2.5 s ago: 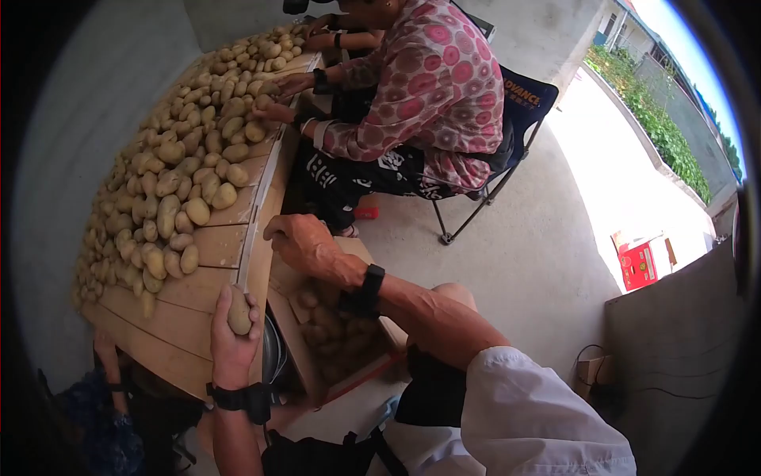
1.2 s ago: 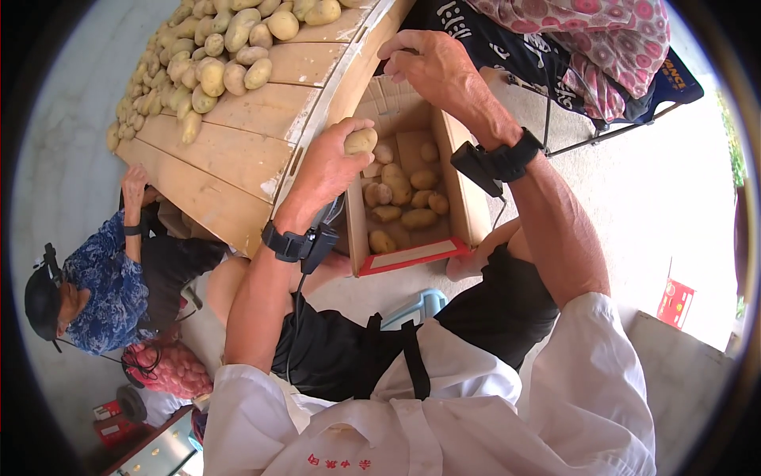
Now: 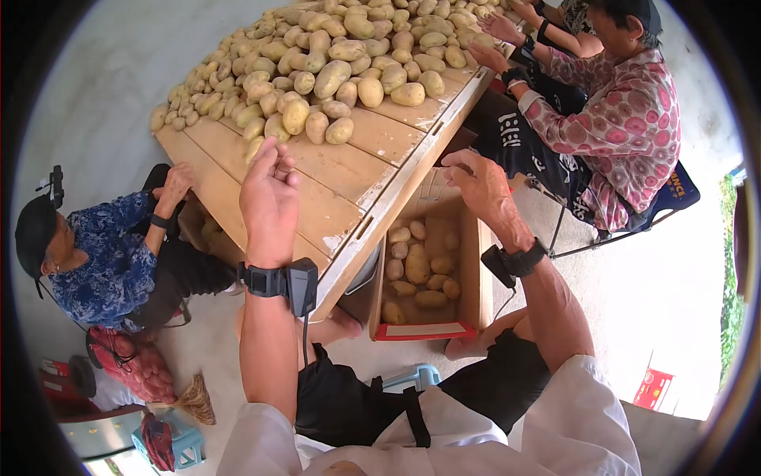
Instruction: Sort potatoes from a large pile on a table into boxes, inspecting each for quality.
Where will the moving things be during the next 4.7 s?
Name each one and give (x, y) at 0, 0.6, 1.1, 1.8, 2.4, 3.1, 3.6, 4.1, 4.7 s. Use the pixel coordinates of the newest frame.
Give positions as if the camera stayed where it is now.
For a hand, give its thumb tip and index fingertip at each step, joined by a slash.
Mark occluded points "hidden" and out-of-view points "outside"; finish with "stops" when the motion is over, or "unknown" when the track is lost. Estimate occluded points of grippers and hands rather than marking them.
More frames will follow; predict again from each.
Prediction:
oval yellow potato: hidden (338, 130) (340, 131) (354, 142) (370, 156) (439, 162) (448, 164) (451, 179) (455, 194)
brownish oval potato: hidden (334, 109) (334, 109) (337, 117) (349, 149) (348, 153) (354, 155) (351, 151) (351, 170)
left hand: (270, 150)/(273, 138) (223, 152)/(224, 142) (210, 154)/(213, 142) (209, 150)/(215, 139) (229, 143)/(235, 131) (312, 153)/(321, 147) (363, 168)/(353, 136) (351, 167)/(351, 142) (350, 182)/(349, 159)
right hand: (453, 171)/(448, 164) (426, 158)/(419, 144) (341, 137)/(341, 102) (346, 131)/(338, 108) (377, 169)/(363, 147) (431, 169)/(422, 149) (445, 162)/(433, 151) (438, 162)/(418, 165) (431, 169)/(428, 182)

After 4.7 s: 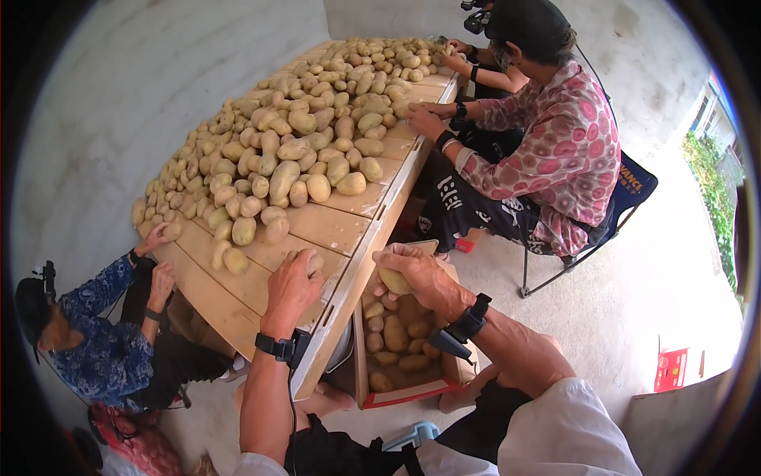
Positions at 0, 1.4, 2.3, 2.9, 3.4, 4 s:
oval yellow potato: (394, 276) (411, 267) (386, 303) stops
brownish oval potato: (313, 263) (303, 253) (306, 258) (315, 263) (383, 290) hidden
left hand: (314, 273)/(311, 253) (301, 240)/(313, 232) (304, 239)/(315, 238) (303, 240)/(322, 242) (330, 245)/(366, 248) (311, 248)/(333, 244)
right hand: (378, 253)/(379, 264) (391, 257)/(390, 259) (420, 259)/(412, 237) (412, 252)/(405, 247) (371, 271)/(363, 270) (408, 276)/(404, 255)

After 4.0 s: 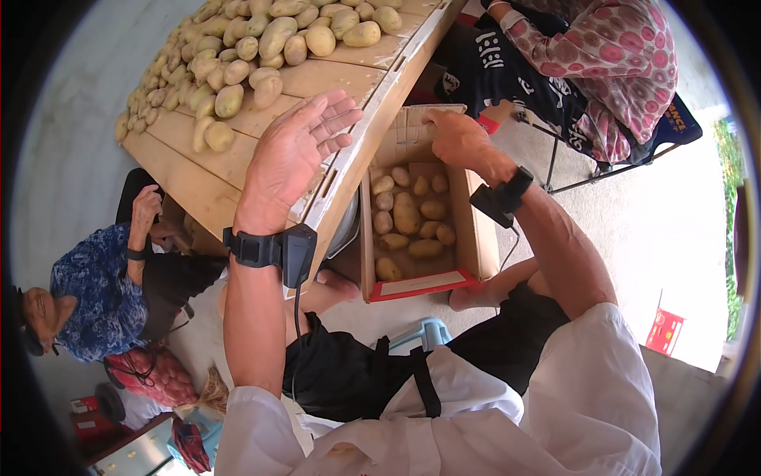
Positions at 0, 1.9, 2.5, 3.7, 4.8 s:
red cardboard box of potatoes: (417, 220) (417, 220) (417, 220) (424, 212) (442, 200)
left hand: (313, 99)/(342, 96) (201, 122)/(214, 119) (193, 132)/(205, 126) (195, 110)/(206, 102) (166, 144)/(176, 143)
right hand: (433, 145)/(428, 121) (466, 139)/(458, 131) (515, 110)/(502, 104) (473, 258)/(477, 248) (487, 247)/(488, 242)

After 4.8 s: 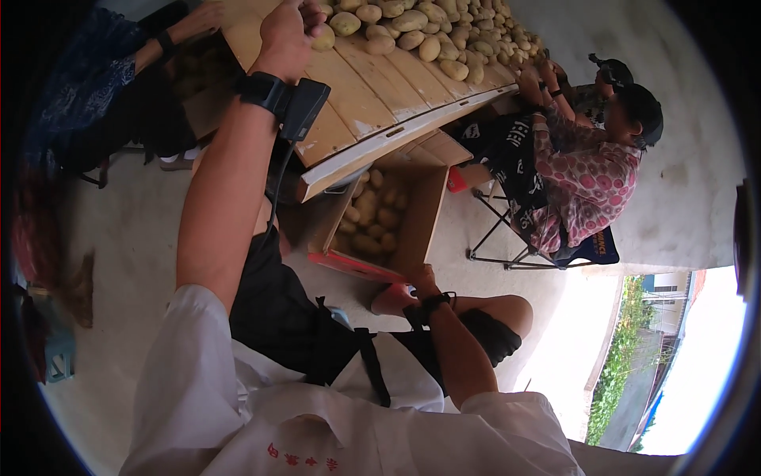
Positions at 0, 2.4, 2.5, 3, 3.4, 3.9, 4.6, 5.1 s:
left hand: outside/(301, 4) (343, 10)/(352, 20) (335, 7)/(345, 17) (381, 39)/(385, 49) (383, 60)/(388, 70) (387, 39)/(397, 49) (342, 8)/(355, 13) (347, 4)/(359, 8)
right hand: (397, 274)/(399, 271) (494, 113)/(487, 104) (487, 118)/(480, 110) (451, 96)/(448, 90) (451, 93)/(452, 87) (473, 95)/(475, 90) (426, 38)/(435, 26) (410, 20)/(420, 11)

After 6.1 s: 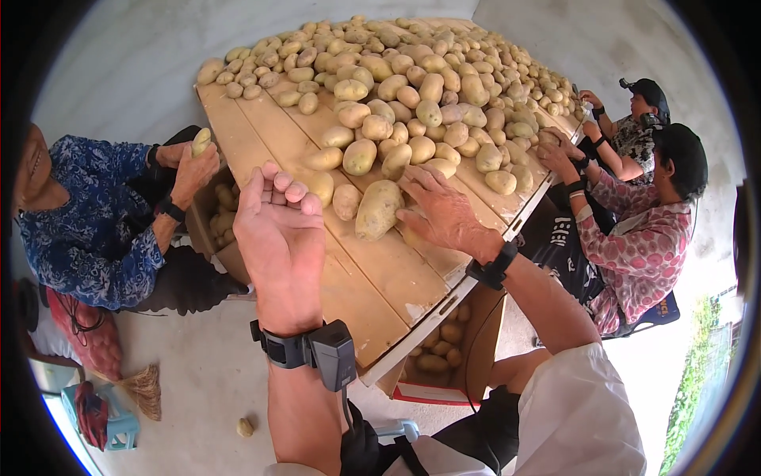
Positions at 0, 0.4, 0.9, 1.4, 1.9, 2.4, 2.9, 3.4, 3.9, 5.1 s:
tan oval potato: hidden (455, 207) (470, 219) (508, 239) (516, 287) (463, 358) hidden hidden hidden hidden
tan oval potato: (414, 234) (414, 234) (414, 234) (414, 234) (414, 234) (414, 234) (414, 234) (414, 234) (431, 236) (499, 258)
left hand: (255, 172)/(267, 170) (261, 169)/(274, 168) (283, 164)/(295, 163) (294, 165)/(305, 164) (330, 160)/(338, 158) (353, 152)/(363, 149) (392, 168)/(403, 171) (432, 230)/(419, 201) (433, 254)/(433, 220) (486, 273)/(507, 243)
right hand: (406, 211)/(407, 180) (446, 215)/(437, 183) (465, 234)/(469, 202) (519, 230)/(499, 214) (511, 288)/(501, 283) (475, 347)/(464, 331) (486, 283)/(481, 281) (501, 251)/(492, 245) (501, 258)/(493, 253) (506, 255)/(489, 240)

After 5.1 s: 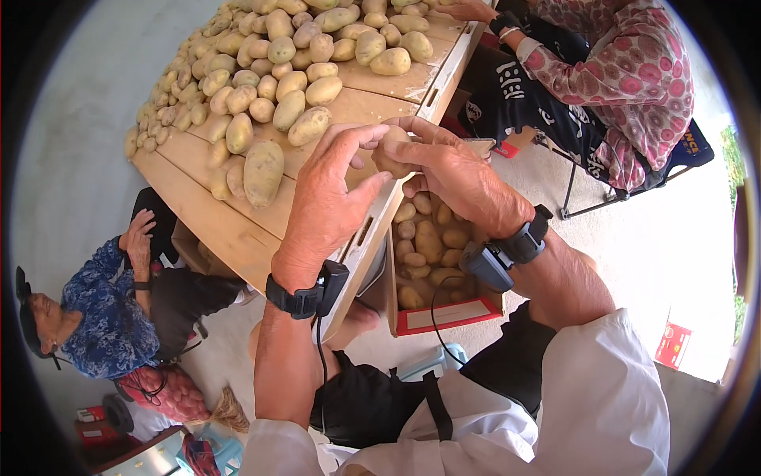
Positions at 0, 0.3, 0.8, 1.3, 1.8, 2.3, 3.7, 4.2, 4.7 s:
tan oval potato: (395, 152) (406, 164) (430, 184) hidden hidden hidden hidden hidden hidden
large long yellow potato: (263, 173) (263, 173) (263, 173) (263, 173) (263, 173) (267, 159) (301, 154) (300, 154) (350, 163)
left hand: (383, 178)/(385, 132) (384, 175)/(386, 135) (350, 150)/(351, 125) (305, 127)/(308, 109) (240, 147)/(232, 142) (283, 174)/(255, 142) (276, 134)/(317, 124) (289, 143)/(310, 128) (344, 171)/(347, 135)
right hand: (395, 147)/(385, 135) (399, 141)/(388, 145) (428, 192)/(415, 175) (468, 157)/(451, 139) (461, 140)/(453, 138) (443, 147)/(441, 145) (439, 155)/(429, 152) (437, 153)/(430, 151) (411, 150)/(403, 135)

